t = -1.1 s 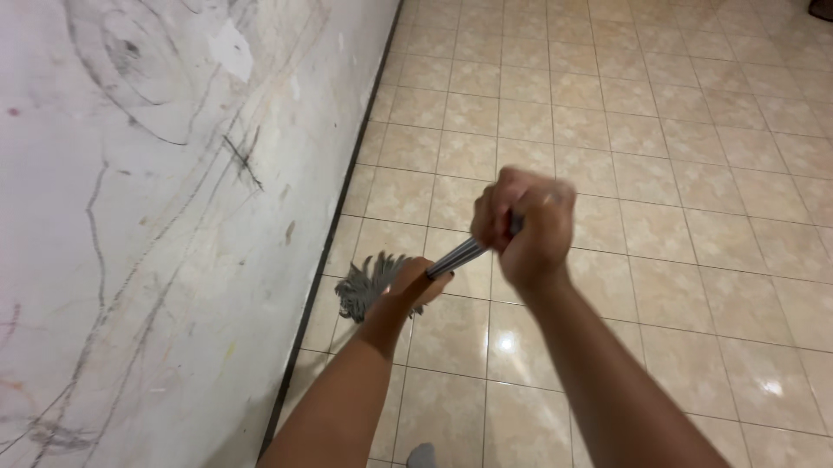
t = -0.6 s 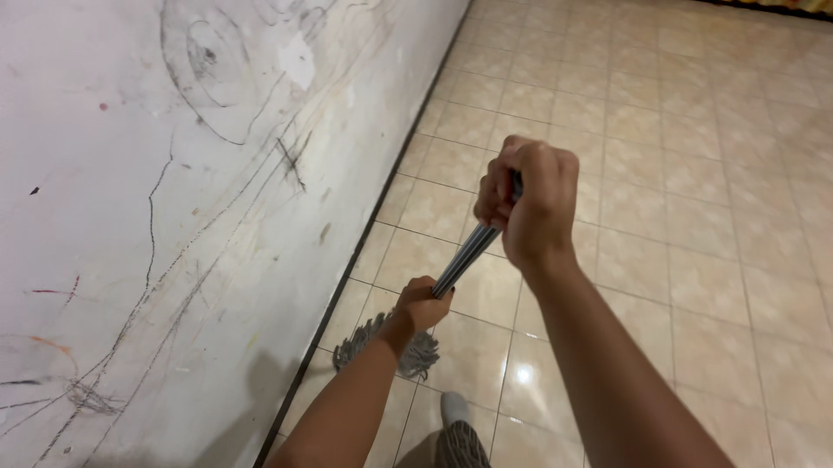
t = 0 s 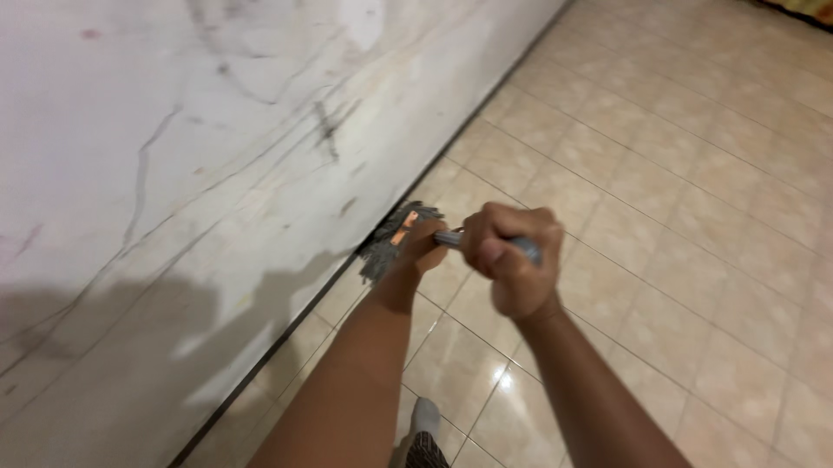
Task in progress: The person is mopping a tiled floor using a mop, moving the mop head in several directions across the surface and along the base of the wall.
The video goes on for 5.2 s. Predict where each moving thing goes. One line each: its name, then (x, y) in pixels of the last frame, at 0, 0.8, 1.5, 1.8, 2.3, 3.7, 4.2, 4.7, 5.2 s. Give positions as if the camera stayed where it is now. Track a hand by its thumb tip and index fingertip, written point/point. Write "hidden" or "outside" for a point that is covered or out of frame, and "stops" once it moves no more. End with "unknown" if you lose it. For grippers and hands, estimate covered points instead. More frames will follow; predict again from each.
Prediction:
grey string mop with metal handle: (442, 238) (281, 286) (177, 374) (243, 310) (289, 287) (482, 352) (572, 423) (459, 361) (448, 340)
left hand: (445, 239)/(445, 240) (326, 277)/(324, 291) (228, 359)/(226, 372) (297, 300)/(300, 303) (338, 278)/(334, 293) (494, 339)/(480, 345) (575, 415)/(555, 415) (464, 353)/(444, 353) (450, 338)/(455, 340)
right hand: (493, 230)/(498, 263) (244, 167)/(276, 211) (132, 273)/(165, 302) (148, 187)/(197, 233) (183, 246)/(226, 276) (646, 343)/(649, 399) (631, 397)/(655, 467) (592, 352)/(588, 398) (558, 326)/(545, 371)

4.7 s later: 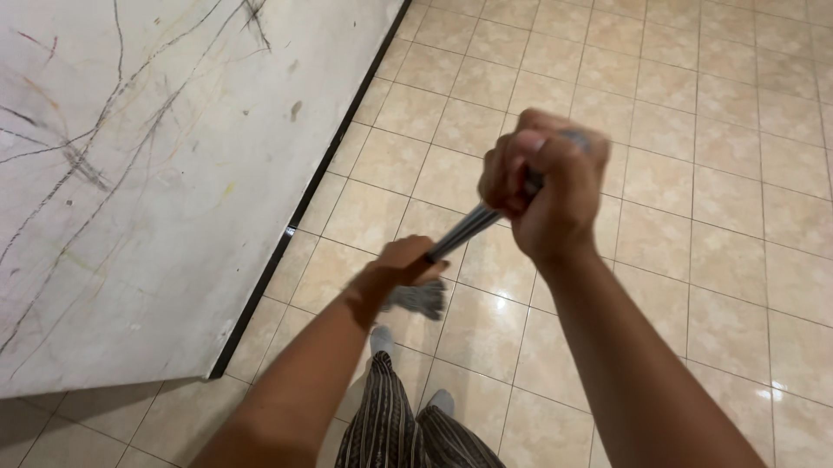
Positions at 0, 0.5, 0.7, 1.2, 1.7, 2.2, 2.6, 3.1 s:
grey string mop with metal handle: (439, 250) (426, 240) (477, 254) (506, 277) (373, 246) (433, 249) (560, 296) (507, 276)
left hand: (446, 266)/(428, 274) (430, 260)/(436, 262) (489, 280)/(492, 284) (520, 296)/(511, 305) (385, 267)/(380, 272) (437, 270)/(445, 275) (568, 318)/(575, 322) (512, 292)/(510, 296)
right hand: (529, 139)/(537, 186) (503, 147)/(503, 192) (557, 125)/(557, 182) (501, 182)/(523, 209) (408, 170)/(429, 187) (516, 173)/(528, 201) (615, 200)/(620, 235) (550, 191)/(571, 213)

